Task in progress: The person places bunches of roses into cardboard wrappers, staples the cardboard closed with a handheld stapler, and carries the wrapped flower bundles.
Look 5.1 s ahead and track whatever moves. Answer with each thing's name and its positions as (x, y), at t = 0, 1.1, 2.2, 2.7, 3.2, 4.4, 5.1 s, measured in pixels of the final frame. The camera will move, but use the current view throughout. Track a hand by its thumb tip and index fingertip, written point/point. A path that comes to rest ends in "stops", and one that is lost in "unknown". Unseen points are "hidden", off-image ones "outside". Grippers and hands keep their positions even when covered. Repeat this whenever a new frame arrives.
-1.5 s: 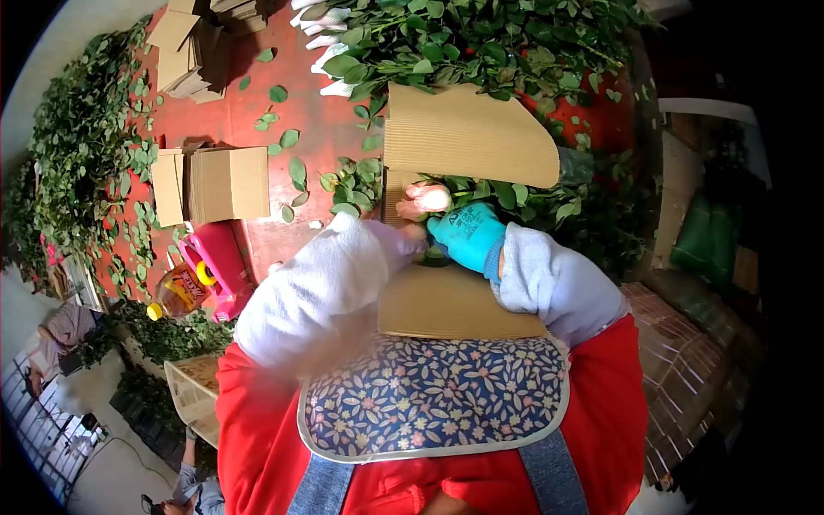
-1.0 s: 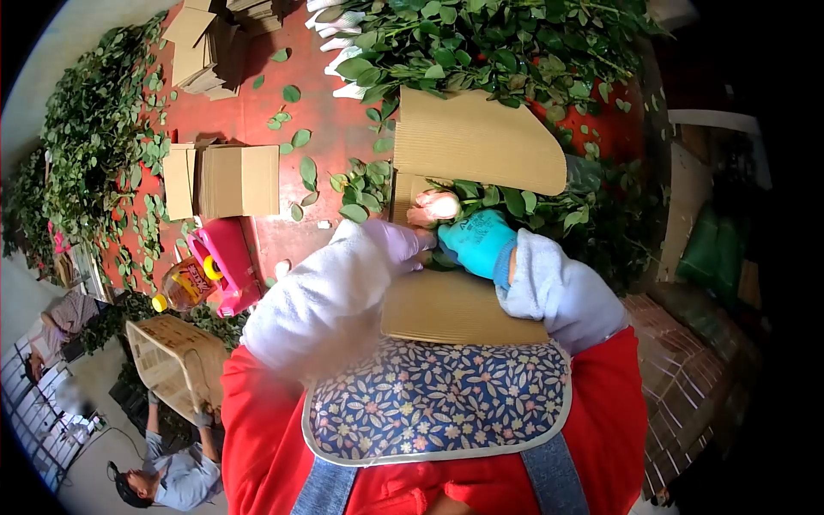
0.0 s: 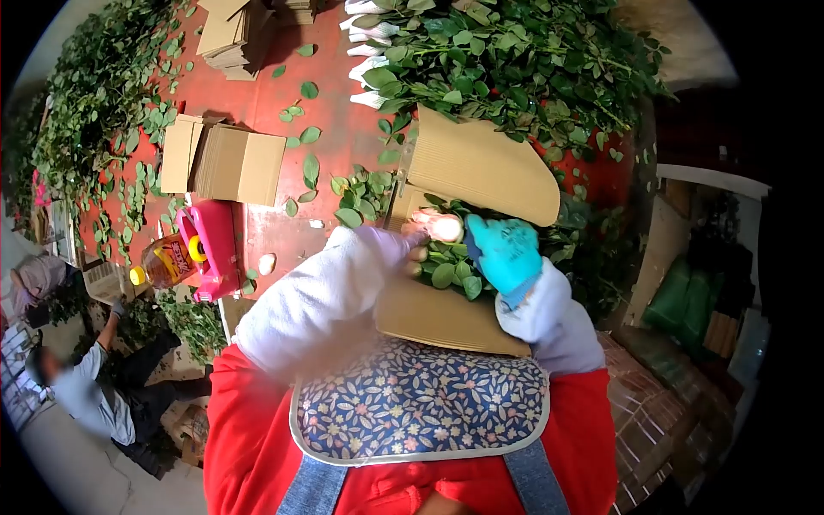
pink rose: (444, 228) (440, 268) (440, 268) (440, 268) (457, 290) (430, 202) (431, 199)
pink rose: (422, 218) (422, 214) (435, 230) (424, 211) stops
left hand: (426, 231)/(422, 248) (408, 262)/(420, 237) (412, 244)/(423, 224) (408, 249)/(427, 229) (417, 243)/(426, 227) (428, 257)/(434, 237) (440, 228)/(441, 219)
right hand: (472, 240)/(473, 226) (438, 212)/(438, 203) (456, 242)/(460, 236) (441, 224)/(447, 222) (473, 273)/(473, 261) (455, 213)/(453, 189) (458, 224)/(457, 199)

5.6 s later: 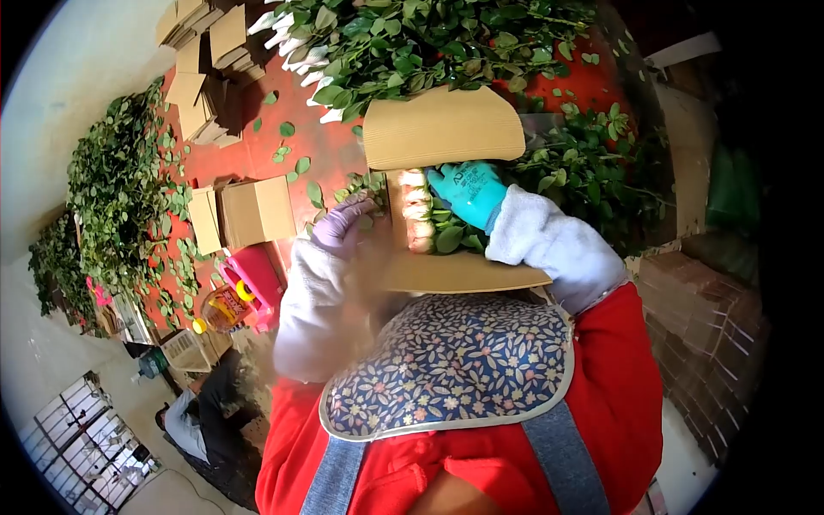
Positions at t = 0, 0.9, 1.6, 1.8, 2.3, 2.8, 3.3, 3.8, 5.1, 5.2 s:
corrugated cardboard wrapper: (443, 129) (443, 129) (443, 129) (443, 129) (443, 129) (443, 129) (443, 129) (453, 190) (448, 140) (448, 140)
small cardboard divider: (274, 209) (274, 209) (274, 209) (274, 209) (274, 209) (274, 209) (274, 209) (274, 209) (297, 176) (287, 189)
left hand: (354, 219)/(372, 206) (412, 216)/(426, 194) (420, 217)/(425, 197) (418, 218)/(423, 198) (418, 238)/(422, 202) (415, 229)/(422, 204) (430, 245)/(437, 196) (430, 228)/(438, 202) (297, 199)/(280, 195) (289, 213)/(276, 210)
right hand: (448, 185)/(438, 167) (436, 205)/(438, 197) (434, 235)/(441, 229) (439, 234)/(444, 229) (438, 237)/(443, 229) (440, 240)/(439, 239) (522, 104)/(517, 79) (521, 147)/(463, 141) (429, 232)/(420, 205) (426, 234)/(418, 206)

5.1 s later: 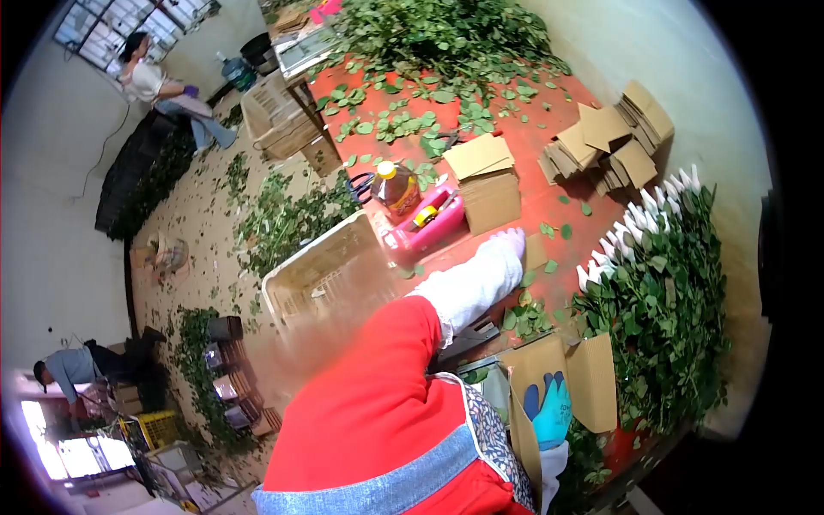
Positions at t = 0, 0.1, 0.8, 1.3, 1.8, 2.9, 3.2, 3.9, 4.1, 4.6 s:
corrugated cardboard wrapper: (592, 384) (592, 384) (592, 384) (592, 384) (592, 384) (592, 384) (592, 384) (592, 384) (607, 390) (621, 381)
small cardboard divider: (533, 251) (534, 253) (553, 378) (554, 361) (552, 362) (553, 360) (555, 360) (565, 366) (560, 380) (560, 380)
left hand: (516, 255)/(514, 237) (517, 260)/(513, 244) (533, 372)/(537, 366) (514, 368)/(519, 367) (526, 372)/(525, 368) (533, 369)/(541, 362) (535, 370)/(542, 359) (529, 396)/(561, 373) (520, 385)/(550, 357) (523, 388)/(550, 363)
right hand: (535, 391)/(549, 376) (535, 390)/(550, 377) (545, 410)/(555, 402) (531, 394)/(552, 370) (524, 392)/(545, 370) (520, 397)/(542, 374) (523, 397)/(544, 377) (528, 404)/(546, 384) (534, 424)/(535, 399) (606, 402)/(608, 389)

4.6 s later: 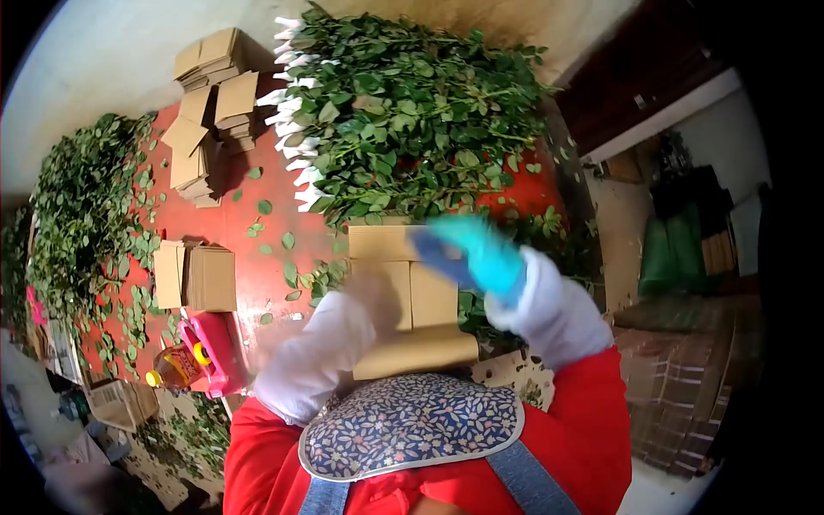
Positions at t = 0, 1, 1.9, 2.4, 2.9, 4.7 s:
rose with white net sleeve: (406, 214) (450, 321) (453, 309) hidden hidden hidden
rose with white net sleeve: hidden (393, 195) (394, 196) (433, 291) (445, 306) (440, 309)
pair of net-sleeved roses: hidden hidden hidden (397, 163) (397, 163) (380, 178)
left hand: (382, 330)/(371, 288) (368, 311)/(373, 294) (390, 328)/(378, 289) (393, 327)/(394, 283) (406, 324)/(403, 294) (393, 369)/(385, 316)
right hand: (423, 260)/(412, 249) (488, 318)/(476, 311) (410, 195)/(401, 183) (475, 294)/(466, 282) (471, 314)/(470, 308) (406, 183)/(391, 171)

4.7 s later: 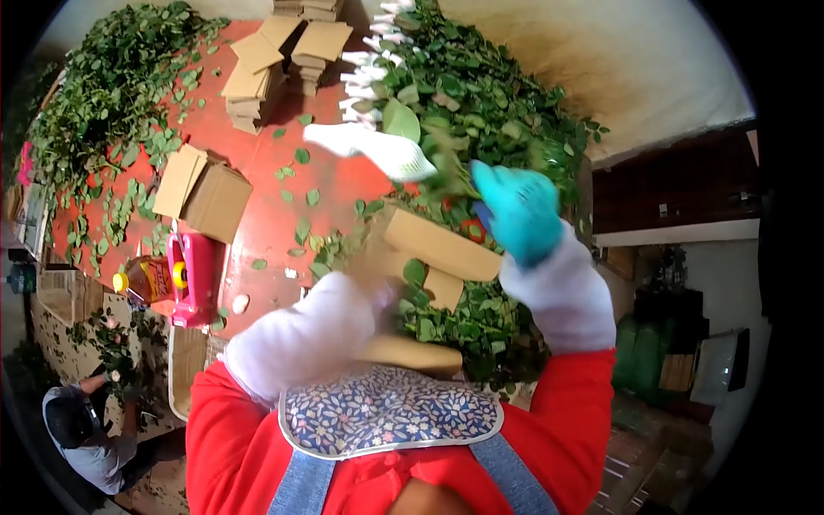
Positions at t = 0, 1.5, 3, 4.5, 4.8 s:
pair of net-sleeved roses: (457, 178) (436, 290) (497, 301) stops
rose with white net sleeve: hidden hidden (442, 135) (475, 295) (496, 232)
left hand: (394, 358)/(401, 304) (379, 322)/(401, 285) (391, 295)/(401, 272) (396, 317)/(417, 290) (393, 307)/(414, 282)
right hand: (483, 192)/(478, 176) (452, 287)/(461, 276) (449, 134)/(444, 123) (504, 311)/(498, 293) (527, 253)/(522, 233)

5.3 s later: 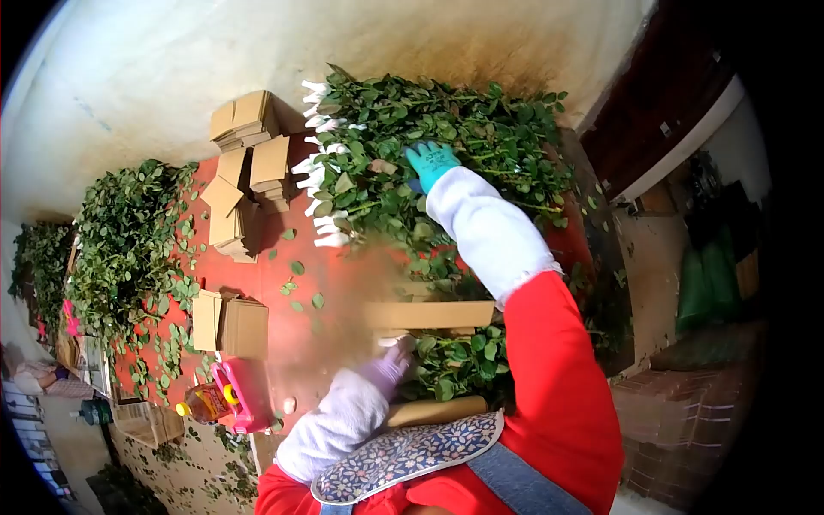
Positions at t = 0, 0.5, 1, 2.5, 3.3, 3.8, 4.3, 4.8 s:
pink rose with leafy stem: hidden (428, 245) (430, 214) (448, 351) (439, 338) (431, 334) (426, 336) (421, 341)
white net bud sleeve: hidden hidden (340, 223) (407, 350) (405, 335) (385, 340) (389, 344) (382, 352)
left hand: (398, 374)/(406, 350) (393, 383)/(409, 355) (396, 380)/(411, 347) (397, 382)/(412, 353) (399, 384)/(410, 364) (365, 341)/(363, 342) (381, 341)/(372, 342) (393, 357)/(388, 356)
right hand: (415, 178)/(408, 150) (443, 261)/(437, 255) (448, 222)/(442, 202) (447, 357)/(438, 342) (442, 348)/(439, 330) (438, 344)/(435, 331) (428, 345)/(429, 332) (424, 363)/(421, 352)

